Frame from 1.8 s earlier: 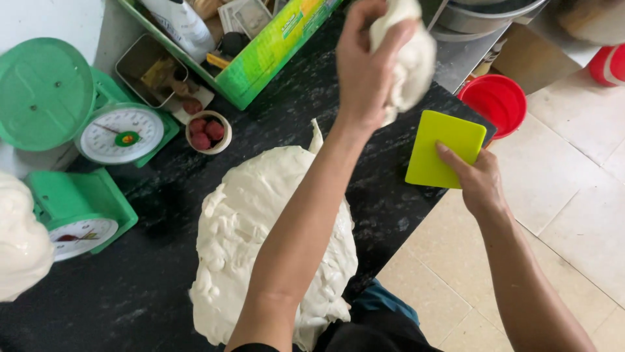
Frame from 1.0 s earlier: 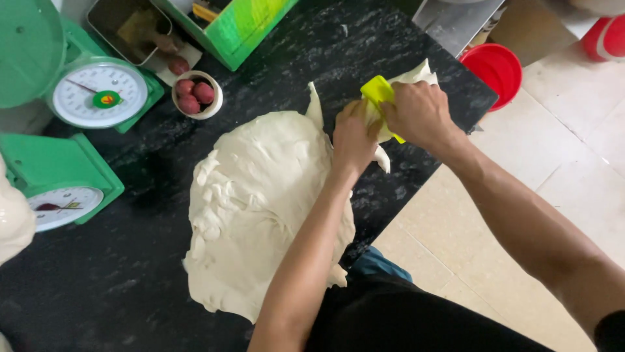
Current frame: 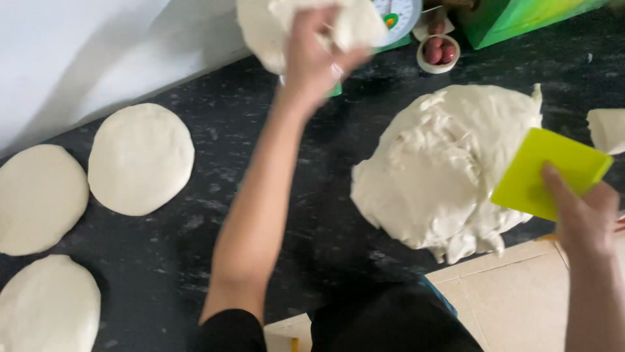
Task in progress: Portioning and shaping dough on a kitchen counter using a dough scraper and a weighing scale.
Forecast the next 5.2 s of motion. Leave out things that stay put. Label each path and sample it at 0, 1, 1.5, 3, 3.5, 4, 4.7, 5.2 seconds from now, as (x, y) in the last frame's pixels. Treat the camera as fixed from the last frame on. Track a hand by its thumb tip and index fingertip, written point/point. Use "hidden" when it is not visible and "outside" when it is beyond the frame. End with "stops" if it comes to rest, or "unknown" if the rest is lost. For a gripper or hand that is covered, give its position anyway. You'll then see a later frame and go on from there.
lime green dough scraper: (550, 175) (497, 206) outside (541, 161) (501, 199) (455, 191) (347, 102) (347, 102)
large round dough portion: (293, 27) (293, 27) (293, 27) (293, 27) (293, 27) (293, 27) (293, 27) outside
tiny dough lump: (342, 29) (449, 58) (508, 74) outside hidden hidden (248, 206) (248, 206)
left hand: (371, 54)/(335, 7) (294, 12)/outside (483, 93)/(495, 56) outside unknown
right hand: (551, 172)/(567, 171) (494, 202)/(506, 213) outside (549, 156)/(557, 156) (506, 192)/(513, 194) (453, 190)/(463, 192) (361, 44)/(382, 30) outside

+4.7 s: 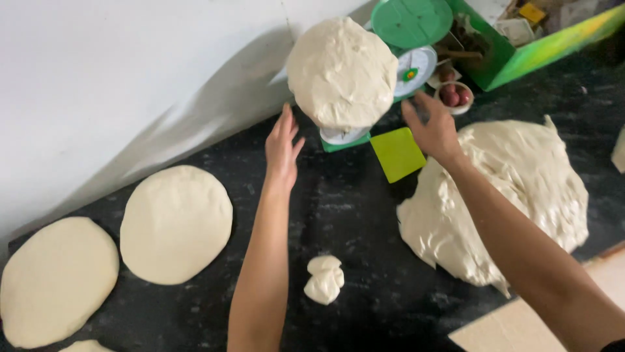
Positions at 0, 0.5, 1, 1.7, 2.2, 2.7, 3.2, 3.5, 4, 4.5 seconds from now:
large round dough portion: (343, 74) (345, 72) (365, 90) (311, 292) (313, 288) (307, 286) (308, 297) (308, 286) (304, 289) (290, 289)
left hand: (291, 106)/(290, 109) (323, 59)/(312, 64) (359, 86)/(327, 60) (276, 298)/(249, 295) (281, 255)/(288, 271) (271, 303)/(255, 304) (268, 288)/(272, 293) (257, 323)/(254, 322) (248, 282)/(273, 289) (251, 335)/(261, 336)
right hand: (404, 110)/(416, 96) (358, 47)/(365, 35) (395, 75)/(385, 50) (337, 259)/(340, 235) (290, 235)/(311, 250) (319, 241)/(323, 228) (317, 275)/(331, 272) (314, 247)/(320, 223) (307, 241)/(321, 263) (279, 252)/(284, 228)

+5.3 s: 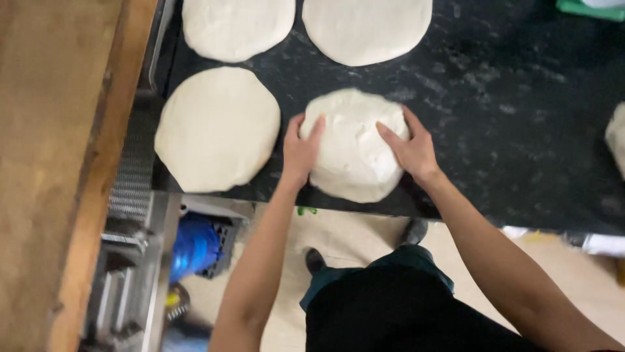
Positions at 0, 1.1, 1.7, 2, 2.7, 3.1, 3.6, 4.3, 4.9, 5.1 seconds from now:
large round dough portion: (354, 145) (332, 135) (343, 131) (334, 148) (340, 142) (323, 157) (323, 150) (329, 151) (329, 163) (331, 154)
left hand: (320, 119)/(308, 116) (349, 98)/(352, 74) (350, 98)/(359, 72) (326, 112)/(315, 83) (316, 153)/(305, 126) (321, 196)/(318, 167) (341, 206)/(341, 177) (343, 199)/(348, 170) (316, 178)/(307, 148) (304, 168)/(293, 136)
right hand: (386, 125)/(400, 111) (334, 128)/(329, 105) (349, 101)/(350, 77) (325, 119)/(324, 89) (308, 125)/(319, 97) (325, 139)/(336, 112) (340, 131)/(349, 107) (375, 138)/(385, 119) (335, 148)/(349, 122) (309, 131)/(323, 101)

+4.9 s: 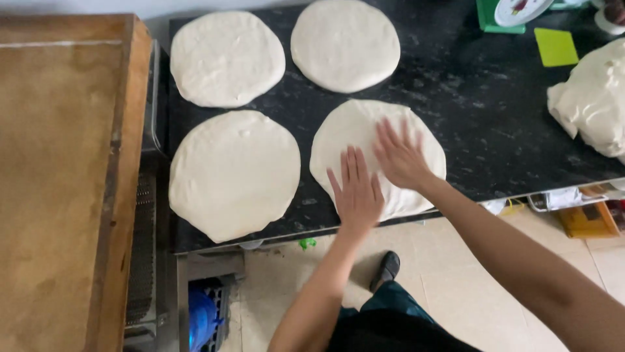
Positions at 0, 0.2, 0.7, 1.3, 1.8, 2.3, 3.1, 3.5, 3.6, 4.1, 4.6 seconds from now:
large round dough portion: (378, 161) (385, 152) (382, 156) (369, 166) (354, 163) (348, 162) (363, 164) (362, 167) (358, 163) (358, 171) (344, 168)
left hand: (375, 174)/(359, 150) (366, 165)/(348, 139) (349, 157)/(333, 135) (363, 121)/(347, 100) (387, 131)/(366, 106) (384, 164)/(360, 137) (340, 182)/(334, 154) (335, 174)/(326, 151) (332, 146)/(324, 125) (327, 131)/(321, 108) (327, 126)/(311, 108)
right hand: (378, 147)/(380, 125) (353, 137)/(356, 110) (334, 137)/(330, 115) (358, 128)/(349, 107) (366, 137)/(357, 112) (364, 144)/(363, 121) (350, 180)/(349, 157) (347, 189)/(348, 164) (342, 157)/(343, 132) (339, 130)/(336, 105) (385, 158)/(379, 137)

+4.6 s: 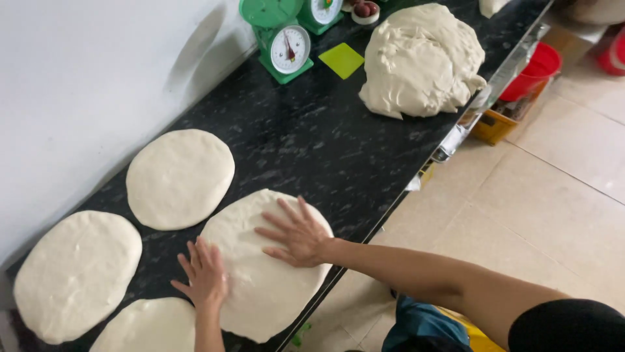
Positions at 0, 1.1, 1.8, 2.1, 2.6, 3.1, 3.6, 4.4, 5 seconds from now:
lime green dough scraper: (342, 61) (354, 65) (401, 27) (402, 47) (436, 33) (418, 63) (473, 53) (485, 66) (380, 85)
large round dough portion: (264, 264) (276, 233) stops
smooth dough ball: hidden hidden hidden hidden (445, 61) (439, 69) (443, 67) (436, 86) (381, 113)
left hand: (218, 249)/(199, 241) (338, 144)/(315, 137) (404, 44)/(391, 58) (414, 47)/(406, 65) (418, 50)/(403, 54) (436, 74)/(411, 67) (441, 65)/(432, 61) (435, 79)/(422, 71) (370, 96)/(354, 99)
right hand: (273, 250)/(262, 229) (348, 71)/(366, 50) (408, 33)/(411, 29) (406, 53)/(409, 49) (433, 42)/(442, 37) (427, 75)/(428, 73) (469, 60)/(481, 63) (471, 73)/(489, 80) (386, 94)/(392, 96)

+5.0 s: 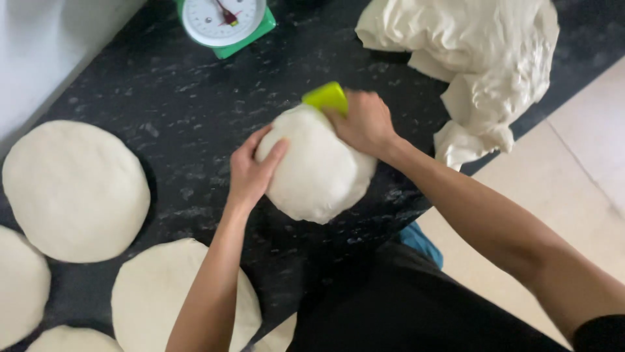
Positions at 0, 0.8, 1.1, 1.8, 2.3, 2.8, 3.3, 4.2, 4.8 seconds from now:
lime green dough scraper: (327, 100) (407, 132) (371, 159) (342, 69) (384, 97) (361, 71) stops
smooth dough ball: (315, 164) (304, 161) (306, 159) (281, 141) (276, 155) (278, 151) outside outside outside
left hand: (297, 144)/(282, 126) (267, 132)/(249, 107) (280, 144)/(267, 118) (274, 94)/(272, 78) (201, 152)/(205, 135) (243, 147)/(235, 135) outside outside outside
right hand: (338, 109)/(348, 106) (391, 122)/(409, 124) (362, 159)/(366, 158) (332, 70)/(342, 46) (373, 82)/(391, 53) (300, 128)/(311, 93) outside outside (360, 38)/(373, 11)

